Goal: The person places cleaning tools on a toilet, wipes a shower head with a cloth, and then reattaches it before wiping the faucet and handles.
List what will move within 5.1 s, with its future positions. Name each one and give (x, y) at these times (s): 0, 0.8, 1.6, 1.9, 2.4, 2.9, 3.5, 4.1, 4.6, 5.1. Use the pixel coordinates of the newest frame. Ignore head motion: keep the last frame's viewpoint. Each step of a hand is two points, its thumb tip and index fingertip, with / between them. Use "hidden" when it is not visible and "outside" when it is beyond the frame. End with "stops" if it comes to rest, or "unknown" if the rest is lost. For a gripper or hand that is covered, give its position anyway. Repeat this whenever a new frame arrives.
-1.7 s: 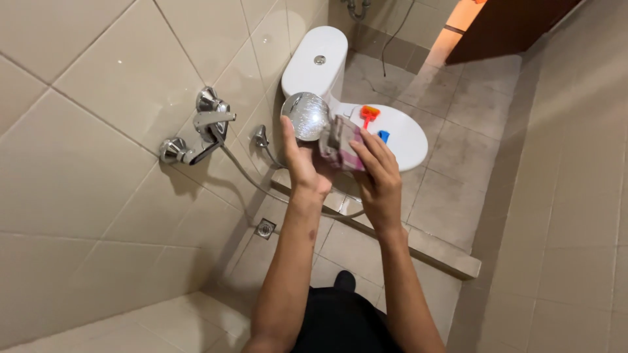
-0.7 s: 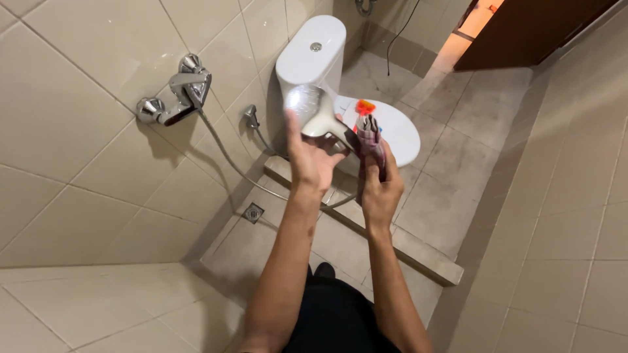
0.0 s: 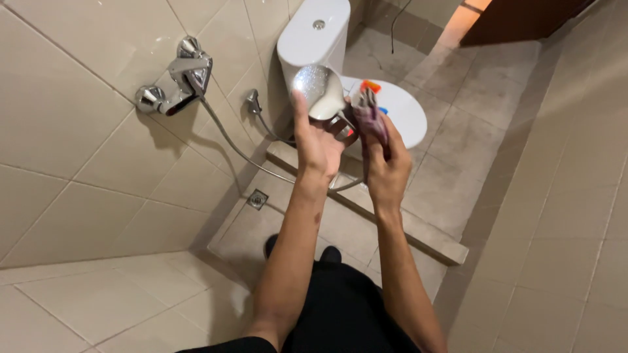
chrome handheld shower head: (323, 98) (271, 70) (260, 57) (260, 71) (276, 85) (279, 90) (257, 85) (246, 95) (233, 78) (196, 85)
folded pink and grey cloth: (369, 118) (292, 86) (277, 75) (294, 102) (309, 103) (325, 109) (268, 110) (255, 118) (237, 83) (190, 67)
left hand: (292, 98)/(336, 89) (242, 65)/(293, 66) (234, 56)/(283, 56) (227, 63)/(288, 73) (246, 85)/(298, 82) (246, 93)/(295, 84) (231, 104)/(283, 91) (220, 112)/(267, 97) (215, 88)/(274, 87) (171, 88)/(226, 82)
right hand: (370, 134)/(379, 112) (301, 115)/(306, 83) (284, 106)/(289, 73) (297, 126)/(305, 100) (314, 128)/(321, 95) (322, 122)/(331, 100) (290, 134)/(275, 105) (270, 140)/(264, 112) (254, 102)/(244, 69) (209, 91)/(200, 56)

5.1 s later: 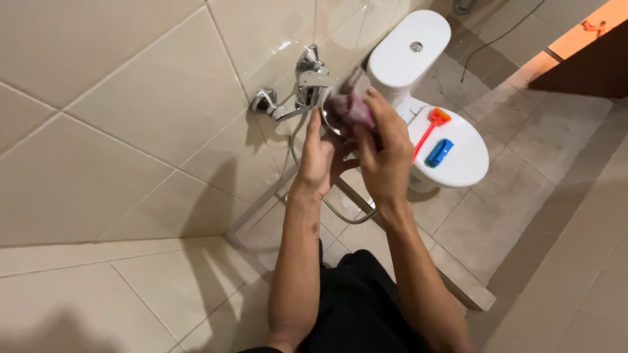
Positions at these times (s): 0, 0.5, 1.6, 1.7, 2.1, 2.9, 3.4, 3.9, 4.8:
chrome handheld shower head: (332, 113) (306, 98) (295, 144) (301, 148) (330, 137) (309, 140) (286, 124) (302, 109) (271, 86)
folded pink and grey cloth: (351, 104) (341, 104) (340, 147) (346, 162) (338, 102) (303, 112) (315, 151) (353, 73) (348, 109)
left hand: (313, 113)/(357, 113) (272, 99)/(330, 95) (280, 160)/(309, 139) (276, 167)/(304, 137) (303, 138)/(340, 124) (280, 142)/(313, 123) (262, 144)/(298, 121) (278, 122)/(324, 108) (278, 103)/(301, 83)
right hand: (360, 128)/(368, 97) (350, 124)/(351, 96) (363, 154)/(347, 137) (370, 170)/(354, 156) (356, 113)/(344, 88) (329, 122)/(310, 99) (341, 164)/(324, 145) (365, 79)/(354, 52) (364, 112)/(348, 95)

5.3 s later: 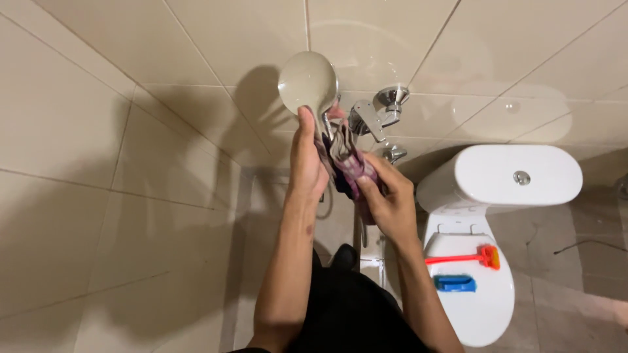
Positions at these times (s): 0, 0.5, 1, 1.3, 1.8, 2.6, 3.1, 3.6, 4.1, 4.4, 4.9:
chrome handheld shower head: (311, 90) (283, 86) (285, 85) (289, 91) (303, 109) (351, 152) (361, 138) (381, 122) (359, 99) (358, 94) (353, 122)
folded pink and grey cloth: (348, 160) (316, 151) (304, 132) (290, 144) (323, 101) (382, 149) (363, 177) (367, 152) (349, 127) (336, 112) (349, 174)
left hand: (299, 111)/(332, 104) (271, 106)/(298, 92) (264, 94)/(294, 96) (261, 103)/(294, 102) (277, 109)/(316, 120) (331, 157)/(361, 163) (325, 152)/(370, 154) (350, 154)/(391, 152) (333, 134)/(366, 119) (330, 131)/(365, 126) (319, 134)/(364, 131)
right hand: (360, 177)/(359, 155) (325, 169)/(328, 144) (307, 152)/(316, 128) (291, 163)/(303, 140) (316, 127)/(336, 99) (381, 171)/(399, 140) (365, 212)/(374, 186) (360, 193)/(364, 164) (344, 158)/(359, 129) (329, 143)/(343, 110) (334, 195)/(360, 179)

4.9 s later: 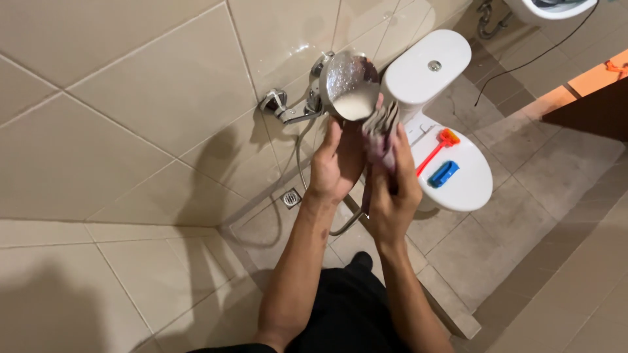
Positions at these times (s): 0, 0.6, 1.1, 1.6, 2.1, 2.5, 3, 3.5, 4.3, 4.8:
chrome handheld shower head: (351, 90) (363, 105) (416, 126) (416, 145) (391, 130) (377, 104) (358, 103) (380, 86) (373, 51) (368, 44)
folded pink and grey cloth: (381, 135) (394, 154) (455, 146) (438, 196) (424, 124) (383, 153) (379, 84) (384, 106) (401, 58) (400, 53)
left hand: (331, 121)/(362, 93) (347, 141)/(371, 112) (402, 164)/(433, 143) (392, 171)/(420, 148) (382, 153)/(408, 131) (350, 131)/(373, 120) (352, 122)/(379, 108) (353, 116)/(382, 110) (371, 82)/(386, 70) (368, 75)/(386, 60)
right hand: (378, 162)/(396, 131) (394, 182)/(408, 154) (452, 181)/(477, 153) (434, 220)/(450, 203) (429, 148)/(438, 119) (387, 179)/(390, 159) (385, 107)/(389, 76) (385, 136)/(392, 108) (407, 88)/(406, 57) (408, 79)/(407, 49)

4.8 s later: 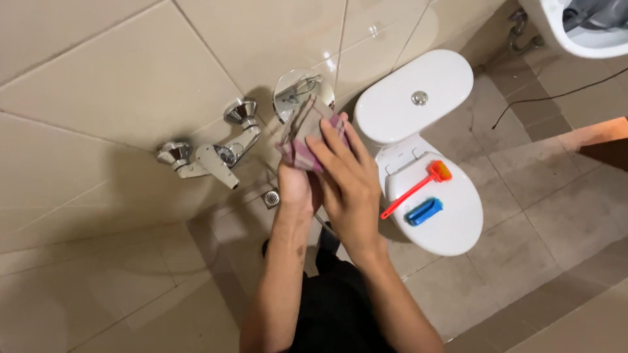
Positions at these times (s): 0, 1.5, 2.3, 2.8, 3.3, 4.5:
chrome handheld shower head: (302, 95) (278, 100) (279, 138) (315, 182) (303, 230) (239, 179)
folded pink and grey cloth: (308, 135) (292, 154) (293, 200) (328, 228) (343, 290) (255, 234)
left hand: (296, 133)/(326, 114) (248, 126)/(294, 102) (249, 161)/(306, 146) (284, 208)/(329, 188) (269, 252)/(316, 220) (197, 191)/(261, 162)
right hand: (319, 165)/(312, 137) (300, 189)/(304, 163) (297, 235)/(300, 216) (334, 258)/(339, 246) (341, 302)/(354, 293) (264, 264)/(264, 246)

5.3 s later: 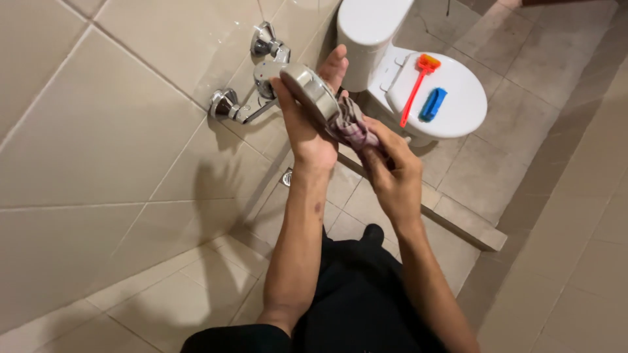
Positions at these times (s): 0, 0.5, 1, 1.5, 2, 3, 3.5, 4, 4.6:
chrome handheld shower head: (312, 98) (330, 134) (375, 172) (412, 195) (421, 210) (306, 120) (310, 79) (340, 60) (386, 67)
folded pink and grey cloth: (354, 126) (370, 134) (411, 152) (430, 172) (435, 187) (383, 131) (366, 124) (385, 95) (431, 87)
left hand: (270, 79)/(328, 54) (275, 113)/(340, 144) (320, 150)/(396, 172) (362, 178)/(428, 195) (374, 193)/(428, 212) (248, 126)/(308, 90) (263, 88)/(308, 55) (294, 75)/(345, 43) (357, 73)/(385, 55)
right hand: (365, 148)/(367, 119) (381, 159)/(382, 134) (419, 178)/(420, 155) (440, 178)/(439, 157) (448, 188)/(436, 170) (389, 148)/(402, 119) (369, 151)/(377, 126) (387, 113)/(401, 84) (437, 107)/(448, 79)

